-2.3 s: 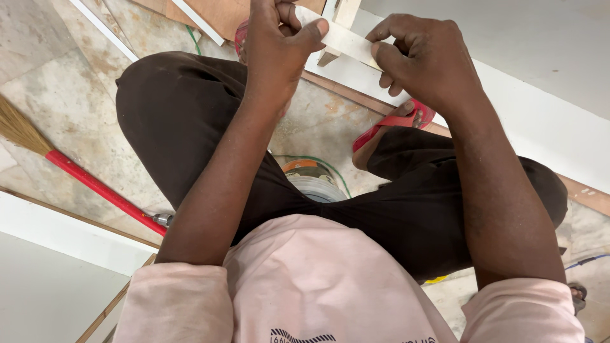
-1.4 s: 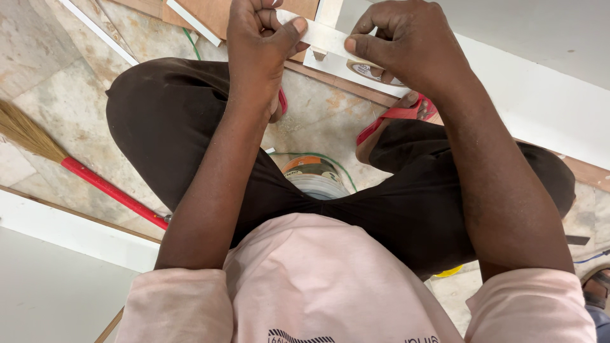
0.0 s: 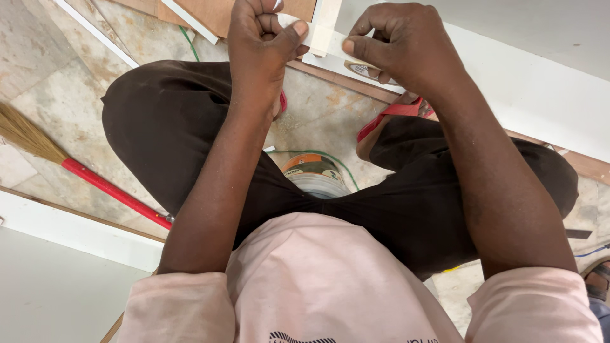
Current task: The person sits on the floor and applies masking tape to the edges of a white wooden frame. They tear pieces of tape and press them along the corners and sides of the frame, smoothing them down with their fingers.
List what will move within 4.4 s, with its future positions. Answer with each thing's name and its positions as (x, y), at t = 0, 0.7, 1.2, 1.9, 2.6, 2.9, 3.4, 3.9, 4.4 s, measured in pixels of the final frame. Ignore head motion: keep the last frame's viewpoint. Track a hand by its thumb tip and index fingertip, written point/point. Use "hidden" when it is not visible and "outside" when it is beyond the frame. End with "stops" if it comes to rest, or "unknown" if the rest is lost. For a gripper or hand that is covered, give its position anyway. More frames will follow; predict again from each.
roll of masking tape: (367, 67) (357, 61) (344, 58) (340, 58) (358, 64) (349, 83) (361, 32) (352, 36) (355, 42)
left hand: (301, 24)/(282, 6) (314, 28)/(294, 10) (312, 35)/(301, 13) (300, 14)/outside (333, 26)/outside (332, 25)/outside (332, 31)/outside (339, 45)/outside (325, 44)/outside
right hand: (347, 43)/(354, 44) (339, 42)/(346, 40) (334, 40)/(343, 34) (326, 35)/(334, 30) (330, 30)/(327, 42) (333, 47)/(329, 57) outside (338, 4)/outside outside/(344, 4)

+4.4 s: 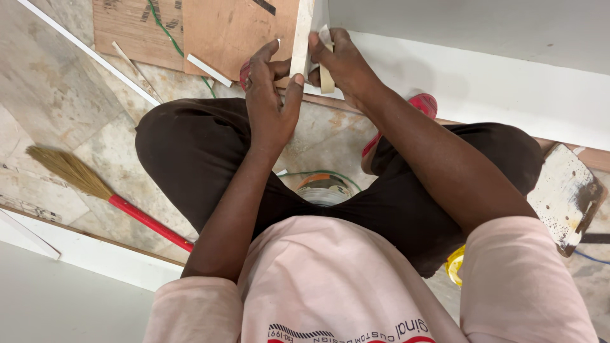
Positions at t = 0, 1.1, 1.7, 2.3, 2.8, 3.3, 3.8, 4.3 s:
roll of masking tape: (327, 71) (373, 44) (369, 43) (367, 42) (368, 47) (366, 49) (366, 47) (348, 48)
left hand: (298, 75)/(273, 41) (278, 25)/(282, 13) (283, 82)/(284, 74) (296, 87)/(310, 76) (294, 90)/(311, 78) (326, 101)/(312, 69) (327, 99)/(321, 75) outside/(264, 22)
right hand: (311, 32)/(316, 41) (363, 28)/(368, 7) (358, 30)/(365, 6) (356, 29)/(362, 6) (356, 33)/(361, 12) (354, 35)/(359, 15) (356, 33)/(358, 13) (342, 41)/(337, 8)

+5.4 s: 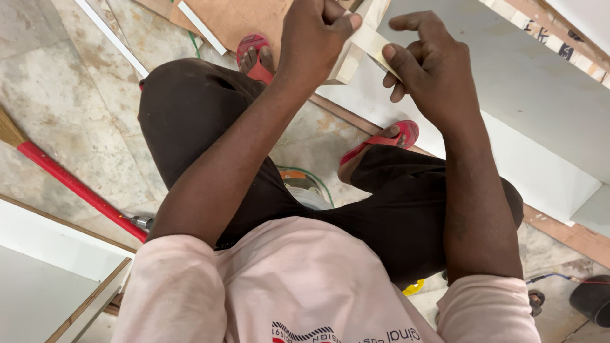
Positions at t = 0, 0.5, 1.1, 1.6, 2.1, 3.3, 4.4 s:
roll of masking tape: (391, 61) (384, 62) (384, 67) (391, 75) (388, 86) (373, 100) (370, 90)
left hand: (358, 19)/(345, 21) (346, 19)/(335, 20) (342, 23)/(331, 13) (363, 39)/(351, 30) (362, 48)/(358, 40) (350, 46)/outside (345, 58)/(346, 38)
right hand: (386, 49)/(396, 27) (378, 51)/(382, 43) (380, 52)/(380, 47) (386, 53)/(393, 52) (378, 56)/(387, 55) (369, 67)/(366, 68) (367, 65)/(380, 56)

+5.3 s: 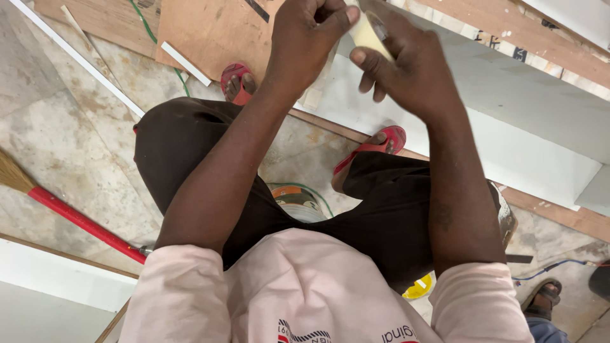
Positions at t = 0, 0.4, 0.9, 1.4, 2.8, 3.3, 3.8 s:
roll of masking tape: (372, 43) (389, 48) (382, 52) (359, 66) (345, 86) stops
left hand: (350, 9)/(339, 21) (322, 17)/(315, 31) (311, 20)/(308, 34) (319, 31)/(311, 45) (310, 38)/(317, 38) (325, 47)/(303, 32) (319, 47)/(307, 31)
right hand: (358, 49)/outside (369, 39)/(372, 30) (362, 40)/(362, 33) (349, 42)/(351, 39) (328, 56)/(332, 59) (323, 55)/(324, 58) (331, 63)/(324, 65)

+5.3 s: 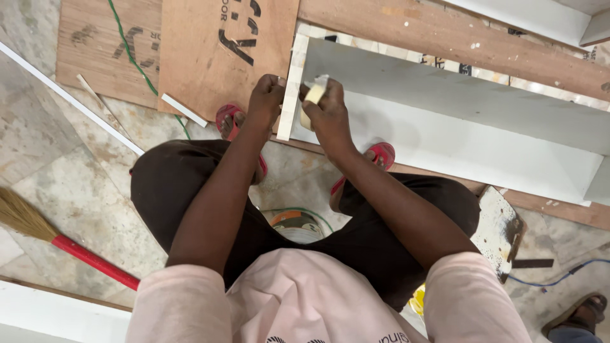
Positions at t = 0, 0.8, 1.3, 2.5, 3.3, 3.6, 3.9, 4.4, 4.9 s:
roll of masking tape: (311, 103) (325, 89) (329, 82) (329, 77) (327, 79) (329, 78) (330, 78) stops
left hand: (284, 77)/(284, 80) (299, 60)/(288, 44) (315, 47)/(306, 8) (306, 48)/(301, 2) (302, 33)/(309, 10) (307, 33)/(306, 3) (305, 35)/(307, 6) (302, 38)/(305, 8) (307, 34)/(309, 11)
right hand: (308, 103)/(321, 78) (317, 98)/(335, 65) (320, 92)/(338, 59) (320, 85)/(337, 55) (319, 86)/(335, 56) (320, 86)/(335, 56) (321, 85)/(336, 56) stops

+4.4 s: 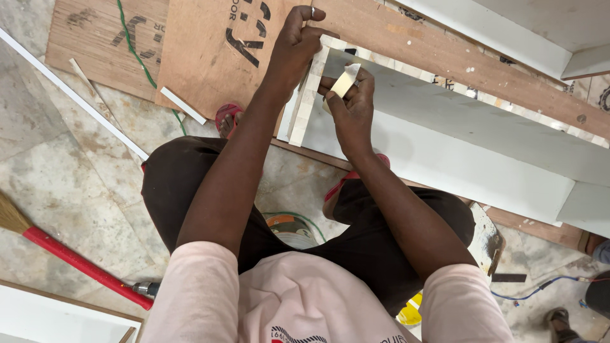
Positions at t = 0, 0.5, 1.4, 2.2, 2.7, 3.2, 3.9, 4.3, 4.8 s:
roll of masking tape: (340, 88) (340, 90) (341, 93) (362, 86) (369, 94) (371, 92) (357, 79) stops
left hand: (316, 43)/(321, 14) (321, 40)/(325, 17) (322, 49)/(325, 22) (324, 42)/(326, 19) (291, 33)/(298, 41) (322, 65)/(318, 49) (318, 66)/(323, 57) (318, 63)/(318, 58) (323, 60)/(317, 55)
right hand: (331, 95)/(348, 67) (329, 94)/(347, 69) (332, 97)/(347, 72) (349, 88)/(363, 66) (356, 100)/(372, 82) (347, 114)/(363, 87) (333, 102)/(343, 77) stops

